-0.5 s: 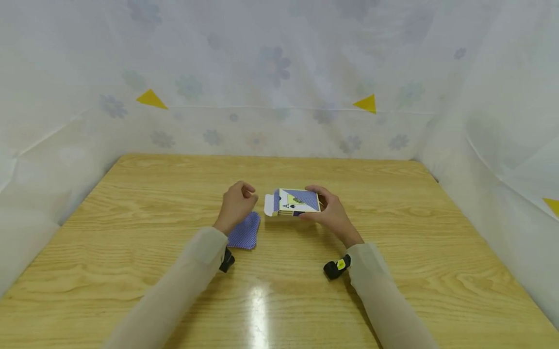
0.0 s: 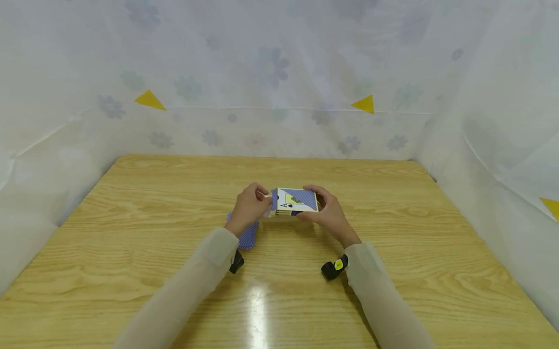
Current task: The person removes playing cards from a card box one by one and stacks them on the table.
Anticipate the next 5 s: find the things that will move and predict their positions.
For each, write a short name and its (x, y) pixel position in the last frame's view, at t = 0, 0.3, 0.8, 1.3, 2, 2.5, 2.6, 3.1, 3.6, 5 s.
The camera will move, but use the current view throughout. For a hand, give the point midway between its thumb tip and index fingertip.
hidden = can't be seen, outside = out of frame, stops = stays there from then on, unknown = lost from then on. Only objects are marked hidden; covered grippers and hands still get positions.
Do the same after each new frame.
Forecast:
blue-backed playing card: (274, 200) (275, 196) (271, 200) (272, 199) (265, 196) (250, 195) (249, 196) (239, 211) (234, 219) (240, 227)
left hand: (273, 196) (277, 198) (268, 198) (266, 202) (249, 196) (233, 194) (232, 194) (225, 196) (230, 200) (237, 211)

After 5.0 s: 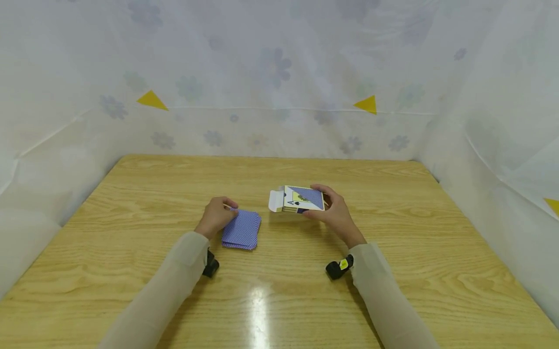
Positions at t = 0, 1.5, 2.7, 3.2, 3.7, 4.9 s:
blue-backed playing card: hidden hidden (273, 199) (273, 200) (269, 199) (241, 217)
left hand: (239, 211) (258, 199) (277, 207) (269, 204) (259, 201) (228, 200)

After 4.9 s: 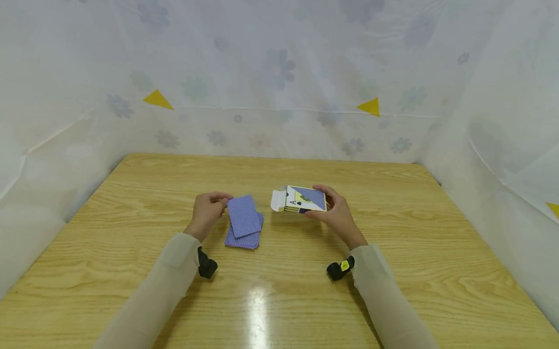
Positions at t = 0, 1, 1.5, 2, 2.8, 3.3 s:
blue-backed playing card: (244, 216) (245, 225) (246, 225) (245, 228) (247, 232) (247, 232)
left hand: (231, 199) (237, 206) (243, 211) (241, 214) (252, 203) (274, 198)

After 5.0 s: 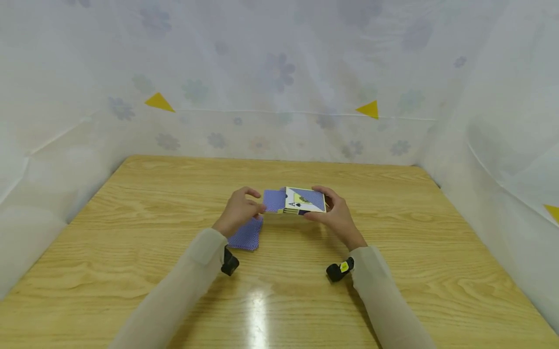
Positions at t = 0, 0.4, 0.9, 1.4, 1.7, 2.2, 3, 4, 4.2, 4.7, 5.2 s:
blue-backed playing card: (274, 201) (269, 198) (260, 200) (250, 203) (246, 210) (235, 221) (236, 229) (239, 228) (242, 232) stops
blue-backed playing card: hidden hidden (282, 197) (279, 200) (279, 200) (279, 200) (275, 205) stops
left hand: (265, 202) (253, 199) (240, 199) (235, 198) (233, 198) (233, 202) (235, 209) (240, 211) (240, 212) (238, 213) (242, 203)

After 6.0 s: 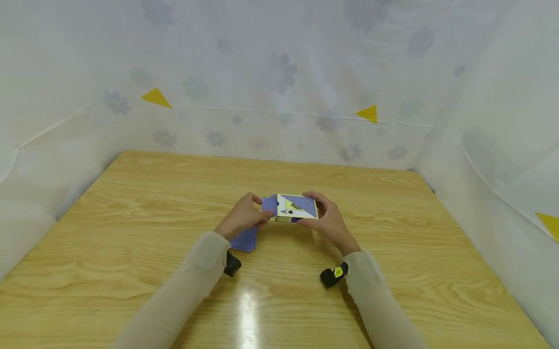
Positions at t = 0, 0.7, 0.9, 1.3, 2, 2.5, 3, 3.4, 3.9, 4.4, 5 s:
blue-backed playing card: (270, 206) (267, 204) (265, 204) (256, 203) (244, 217) (242, 218) (240, 225) (241, 227) (242, 231) (251, 232) (251, 232)
left hand: (270, 208) (255, 205) (248, 203) (238, 200) (231, 200) (231, 200) (234, 205) (234, 208) (236, 210) (237, 207) (243, 209)

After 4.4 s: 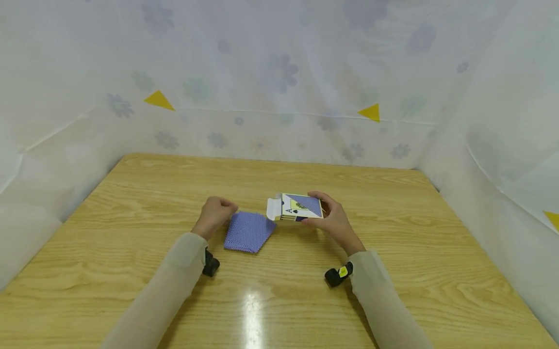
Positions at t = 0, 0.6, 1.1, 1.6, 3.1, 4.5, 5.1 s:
left hand: (238, 208) (245, 210) (245, 219) (239, 219) (274, 204) (270, 208) (258, 205)

